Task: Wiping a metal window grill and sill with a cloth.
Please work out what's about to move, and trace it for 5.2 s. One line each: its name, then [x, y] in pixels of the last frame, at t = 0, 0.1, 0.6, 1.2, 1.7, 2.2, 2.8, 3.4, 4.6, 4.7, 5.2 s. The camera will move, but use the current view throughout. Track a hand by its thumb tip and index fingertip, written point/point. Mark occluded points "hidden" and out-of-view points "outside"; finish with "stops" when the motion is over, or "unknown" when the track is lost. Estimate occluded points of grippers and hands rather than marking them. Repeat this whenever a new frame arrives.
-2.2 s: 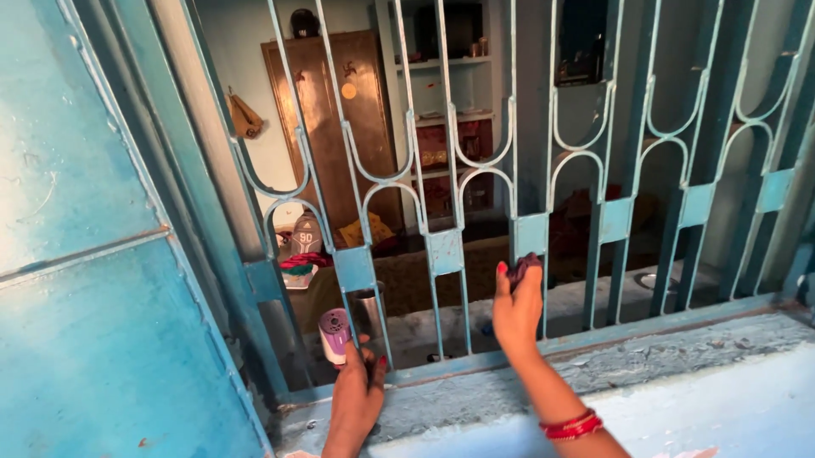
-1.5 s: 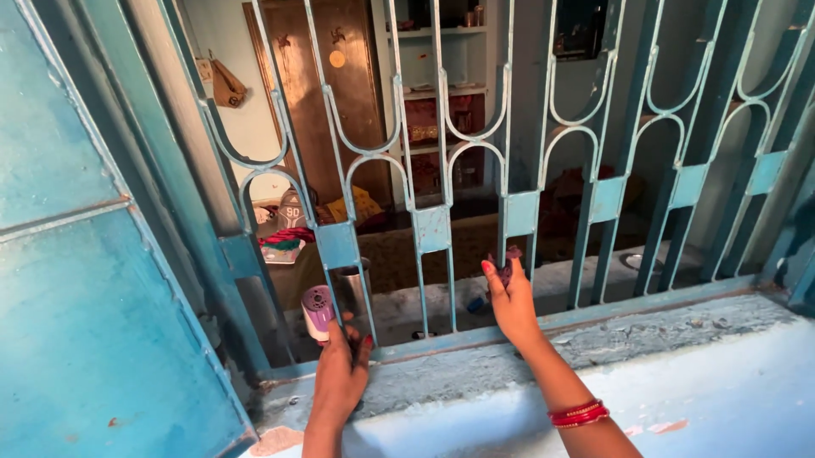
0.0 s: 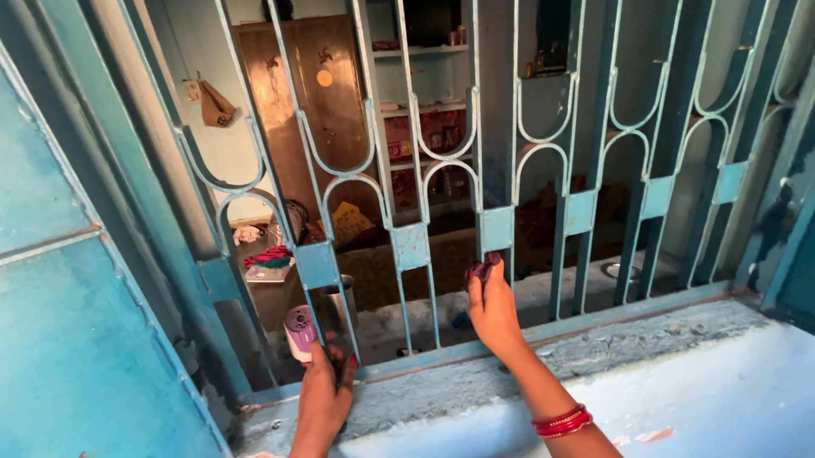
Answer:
dark maroon cloth: [483, 268] [483, 275] [486, 311] [487, 262] [484, 272] [488, 302] [490, 277] [485, 282] [485, 315] [489, 319] [527, 249]
right hand: [476, 278]/[481, 267] [476, 285]/[481, 275] [482, 323]/[492, 315] [473, 263]/[480, 261] [477, 279]/[481, 267] [483, 312]/[487, 302] [473, 280]/[484, 264] [479, 287]/[482, 274] [489, 334]/[494, 320] [494, 337]/[499, 322] [516, 260]/[542, 234]

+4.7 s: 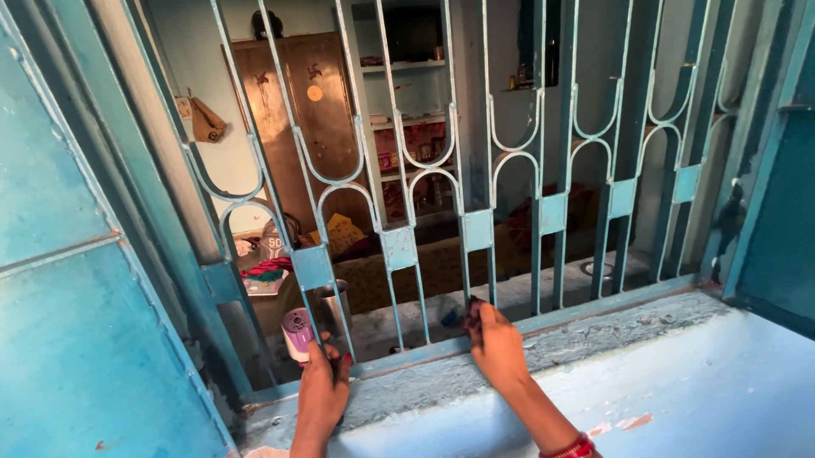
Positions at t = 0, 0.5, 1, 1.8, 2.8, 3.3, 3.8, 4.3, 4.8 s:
dark maroon cloth: [472, 313] [503, 246] [493, 259] [496, 308] [492, 295] [491, 300] [494, 297] [496, 298] [504, 298]
right hand: [477, 330]/[481, 315] [493, 256]/[516, 232] [484, 263]/[493, 249] [498, 323]/[503, 311] [490, 303]/[497, 285] [488, 308]/[497, 298] [489, 304]/[501, 301] [489, 306]/[501, 302] [501, 313]/[514, 289]

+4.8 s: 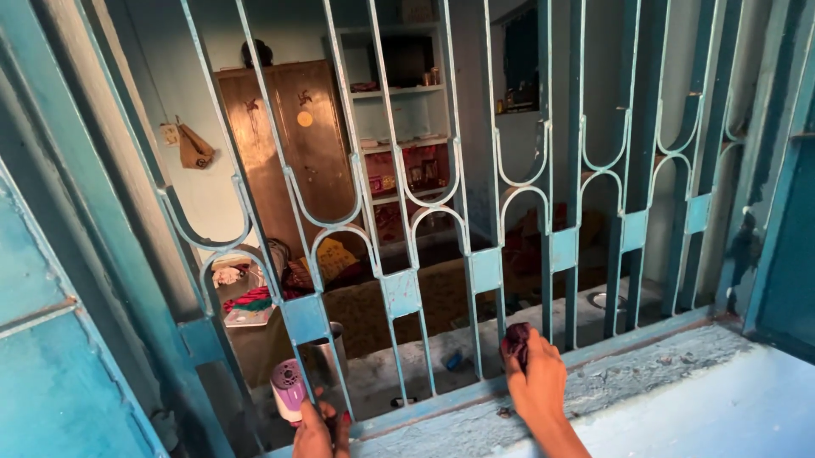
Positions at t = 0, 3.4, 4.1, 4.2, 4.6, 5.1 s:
dark maroon cloth: [516, 342] [499, 340] [501, 334] [502, 333] [503, 280] [498, 296]
left hand: [345, 422]/[315, 389] outside/[399, 428] [430, 326]/[403, 338] stops
right hand: [513, 359]/[526, 332] [497, 347]/[498, 329] [497, 344]/[502, 325] [496, 338]/[502, 320] [494, 294]/[506, 258] [495, 309]/[500, 284]

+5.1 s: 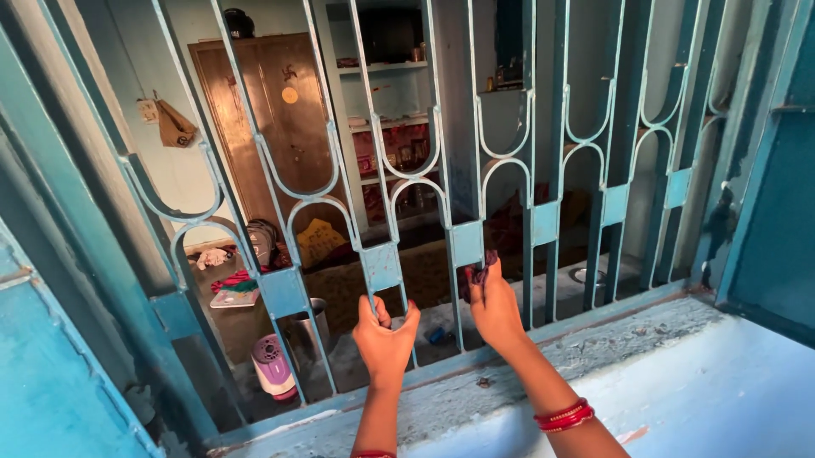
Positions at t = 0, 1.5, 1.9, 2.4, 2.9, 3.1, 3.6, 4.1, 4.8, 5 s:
dark maroon cloth: [479, 271] [465, 255] [456, 256] [450, 252] [470, 245] [465, 249] [445, 258] [450, 254] [468, 246] [454, 254]
left hand: [412, 302]/[382, 315] [410, 303]/[381, 318] [410, 303]/[381, 318] [409, 304]/[380, 319] [411, 303]/[381, 320] [400, 299]/[379, 324] [381, 299]/[386, 306] stops
right hand: [475, 284]/[482, 259] [463, 281]/[452, 254] [458, 281]/[448, 256] [456, 278]/[442, 255] [466, 282]/[455, 252] [469, 277]/[461, 250] [456, 285]/[443, 258] [456, 285]/[439, 259] [473, 278]/[465, 249] [456, 286]/[441, 259]

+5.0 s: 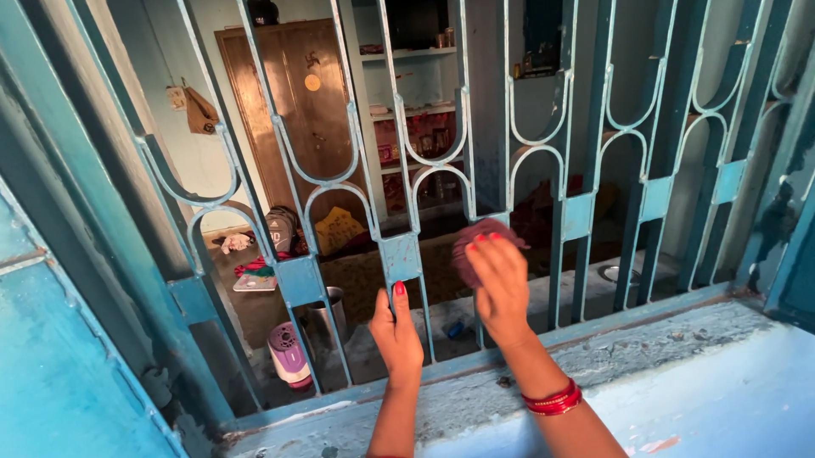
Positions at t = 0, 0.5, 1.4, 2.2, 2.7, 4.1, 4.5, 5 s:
dark maroon cloth: [483, 243] [492, 238] [487, 242] [470, 249] [474, 247] [491, 227] [503, 245] [521, 260]
right hand: [483, 277]/[469, 248] [488, 274]/[477, 245] [484, 277]/[473, 249] [480, 279]/[465, 253] [479, 280]/[465, 253] [491, 250]/[487, 209] [501, 268]/[502, 233] [519, 262]/[513, 248]

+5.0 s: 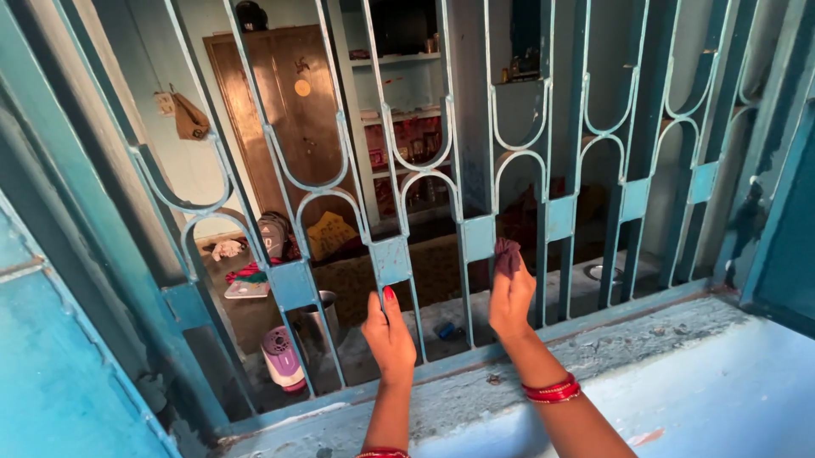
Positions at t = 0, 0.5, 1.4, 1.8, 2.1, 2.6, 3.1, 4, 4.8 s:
dark maroon cloth: [506, 257] [486, 277] [489, 276] [479, 209] [478, 214] [482, 269] [483, 278] [483, 291] [485, 302]
right hand: [503, 259]/[497, 245] [508, 239]/[485, 261] [505, 248]/[490, 260] [496, 190]/[481, 208] [499, 198]/[476, 203] [502, 221]/[481, 231] [502, 241]/[483, 249] [498, 257]/[482, 278] [500, 268]/[484, 285]

